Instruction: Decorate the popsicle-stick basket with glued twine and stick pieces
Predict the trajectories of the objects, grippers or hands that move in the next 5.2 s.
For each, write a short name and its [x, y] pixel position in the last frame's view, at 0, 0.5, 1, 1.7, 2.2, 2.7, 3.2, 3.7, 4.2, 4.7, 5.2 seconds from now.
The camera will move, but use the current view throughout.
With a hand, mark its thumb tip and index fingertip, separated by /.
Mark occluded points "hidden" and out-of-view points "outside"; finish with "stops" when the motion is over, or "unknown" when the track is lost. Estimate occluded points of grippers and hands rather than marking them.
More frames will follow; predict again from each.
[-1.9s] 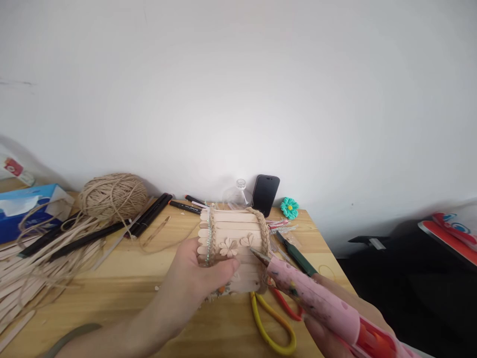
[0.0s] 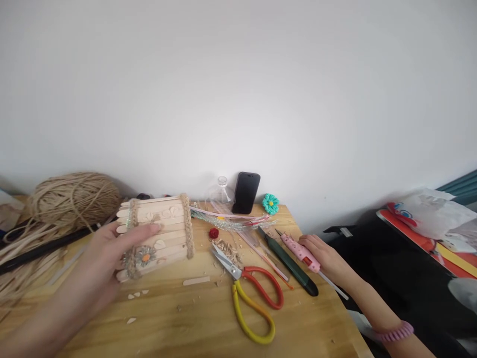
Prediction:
popsicle-stick basket with twine trim: [155, 236] [132, 230] [122, 219] [106, 206] [101, 204] [98, 212] [89, 209] [82, 210] [85, 213] [84, 217] [77, 215]
small wooden petal piece: [145, 292] [145, 292] [145, 292] [145, 289] [144, 264] [124, 208] [113, 211] [114, 211] [104, 212] [109, 209] [111, 208]
left hand: [166, 228]/[163, 218] [140, 221]/[140, 215] [127, 208]/[127, 210] [111, 195]/[106, 200] [104, 191]/[111, 189] [94, 202]/[112, 184] [85, 207]/[111, 192] [82, 214]/[105, 197] [81, 215]/[109, 196] [80, 217]/[103, 193] [77, 216]/[102, 193]

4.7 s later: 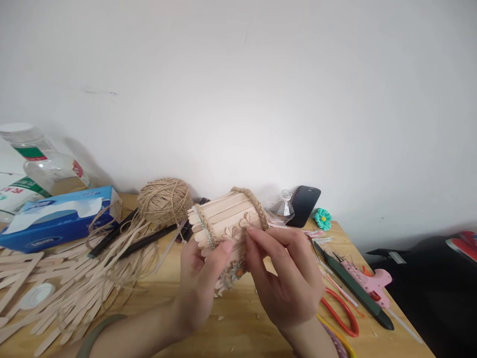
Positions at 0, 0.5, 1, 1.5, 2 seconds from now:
left hand: [229, 234]/[232, 211] [233, 234]/[235, 211] [228, 234]/[230, 209] [232, 238]/[239, 217] [231, 237]/[238, 221]

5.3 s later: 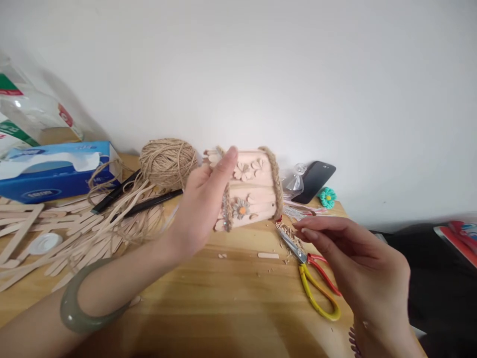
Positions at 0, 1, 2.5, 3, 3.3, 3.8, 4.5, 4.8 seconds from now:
popsicle-stick basket with twine trim: [244, 188] [266, 217] [272, 222] [273, 223] [272, 222] [269, 220] [262, 213] [262, 214]
small wooden petal piece: [295, 231] [288, 217] [291, 219] [300, 222] [295, 219] [291, 219] [287, 219] [285, 220]
left hand: [240, 155]/[255, 171] [260, 187]/[261, 218] [279, 200]/[281, 204] [274, 198]/[284, 211] [278, 198]/[285, 203] [270, 197]/[286, 209] [262, 212]/[277, 209] [262, 214]/[280, 207]
right hand: [302, 231]/[301, 228] [304, 218]/[301, 219] [303, 223]/[298, 226] [311, 226]/[309, 226] [304, 224]/[301, 223] [299, 225]/[297, 226] [290, 226]/[294, 225] [288, 230]/[294, 225]

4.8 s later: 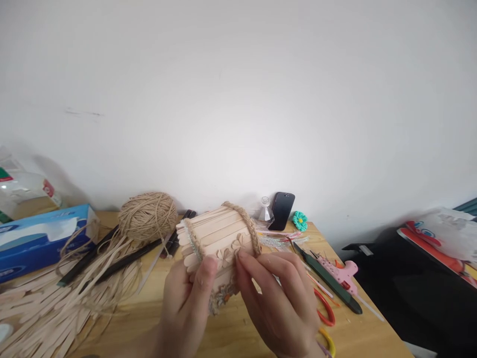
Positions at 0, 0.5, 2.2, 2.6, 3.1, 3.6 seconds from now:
popsicle-stick basket with twine trim: [218, 251] [219, 250] hidden [224, 259] [225, 261] [222, 263]
right hand: [242, 260]/[241, 256] [246, 268]/[238, 256] [250, 249]/[238, 251] [258, 243]/[238, 255] [254, 243]/[248, 262] [249, 244]/[245, 262]

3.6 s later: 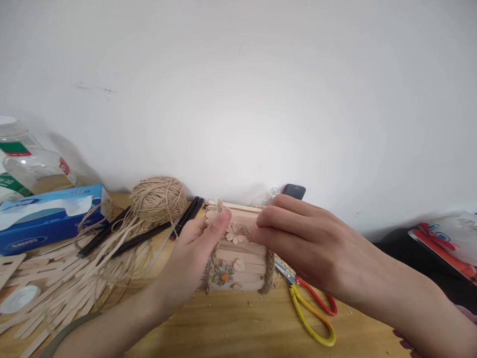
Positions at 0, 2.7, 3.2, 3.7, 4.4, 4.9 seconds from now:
popsicle-stick basket with twine trim: [238, 247] [239, 245] [238, 243] [238, 244] [218, 216] [204, 204]
small wooden petal piece: hidden [254, 245] [253, 242] [252, 240] [228, 206] [213, 193]
left hand: [238, 209]/[239, 234] [236, 214]/[215, 260] [235, 211]/[220, 247] [235, 208]/[216, 243] [210, 189]/[209, 215] [198, 172]/[205, 190]
right hand: [268, 229]/[260, 248] [266, 254]/[258, 251] [268, 255]/[257, 251] [276, 251]/[260, 243] [324, 242]/[341, 252] [220, 283]/[211, 286]

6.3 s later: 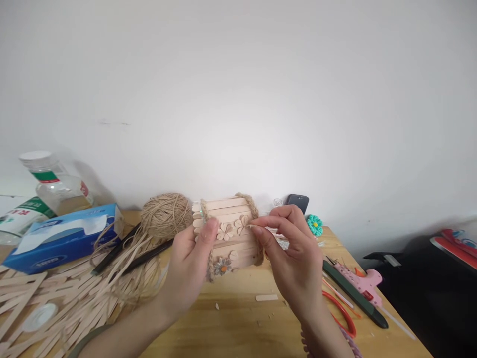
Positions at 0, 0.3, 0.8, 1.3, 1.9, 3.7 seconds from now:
small wooden petal piece: [250, 226] [248, 226] [247, 229] [254, 230] [250, 231] [251, 259]
left hand: [221, 215]/[213, 249] [222, 215]/[220, 243] [214, 217]/[210, 252] unknown
right hand: [259, 223]/[252, 226] [258, 224]/[252, 229] [258, 223]/[251, 230] [265, 229]/[258, 227] [259, 228]/[254, 233] [262, 258]/[256, 260]

